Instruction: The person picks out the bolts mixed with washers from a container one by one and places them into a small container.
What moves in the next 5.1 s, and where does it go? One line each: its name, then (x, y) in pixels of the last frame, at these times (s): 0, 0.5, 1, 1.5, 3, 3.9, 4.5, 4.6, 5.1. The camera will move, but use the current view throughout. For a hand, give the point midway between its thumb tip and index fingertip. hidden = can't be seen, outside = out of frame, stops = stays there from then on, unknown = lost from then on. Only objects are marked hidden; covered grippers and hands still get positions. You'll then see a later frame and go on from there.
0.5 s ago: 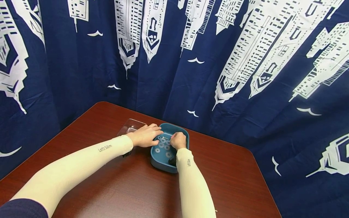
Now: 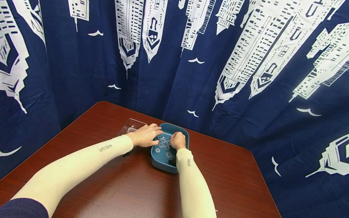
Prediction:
small silver bolt: hidden hidden hidden hidden (169, 131) (164, 127) (160, 125) (159, 125) (152, 122)
left hand: (165, 137) (165, 137) (165, 138) (165, 138) (164, 134) (151, 127) (143, 124) (141, 124) (134, 124)
right hand: (176, 140) (176, 140) (176, 139) (176, 138) (173, 132) (169, 128) (165, 125) (163, 125) (156, 123)

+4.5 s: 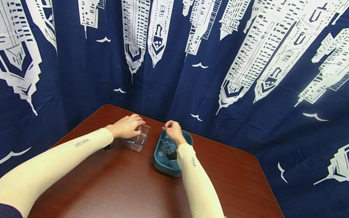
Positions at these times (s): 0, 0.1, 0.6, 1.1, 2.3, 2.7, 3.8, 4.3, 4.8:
small silver bolt: (164, 128) (162, 128) (156, 125) (153, 124) (145, 124) (138, 126) (138, 126) (138, 126) hidden
left hand: (147, 127) (145, 127) (139, 127) (136, 126) (134, 129) (134, 129) (135, 130) (135, 130) (142, 129)
right hand: (168, 128) (167, 128) (160, 126) (158, 124) (150, 124) (153, 125) (165, 128) (170, 130) (173, 132)

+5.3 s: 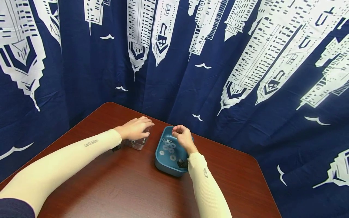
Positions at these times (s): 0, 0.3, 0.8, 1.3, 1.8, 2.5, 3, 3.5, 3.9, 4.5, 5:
left hand: (155, 129) (161, 131) (169, 134) (170, 137) stops
right hand: (176, 131) (177, 132) (178, 132) (179, 134) (177, 138) stops

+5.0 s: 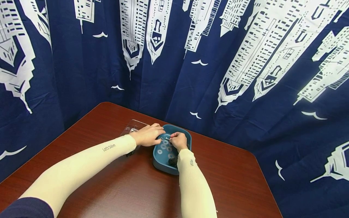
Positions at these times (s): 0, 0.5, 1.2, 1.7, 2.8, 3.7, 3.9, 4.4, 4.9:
small silver bolt: (167, 139) (168, 135) (169, 129) (166, 128) (155, 126) (149, 125) (149, 124) (145, 123) (142, 123)
left hand: (167, 137) (167, 137) (167, 135) (163, 131) (144, 127) (136, 126) (135, 127) stops
right hand: (174, 139) (174, 135) (175, 130) (172, 128) (163, 125) (157, 124) (156, 123) (153, 123) (149, 123)

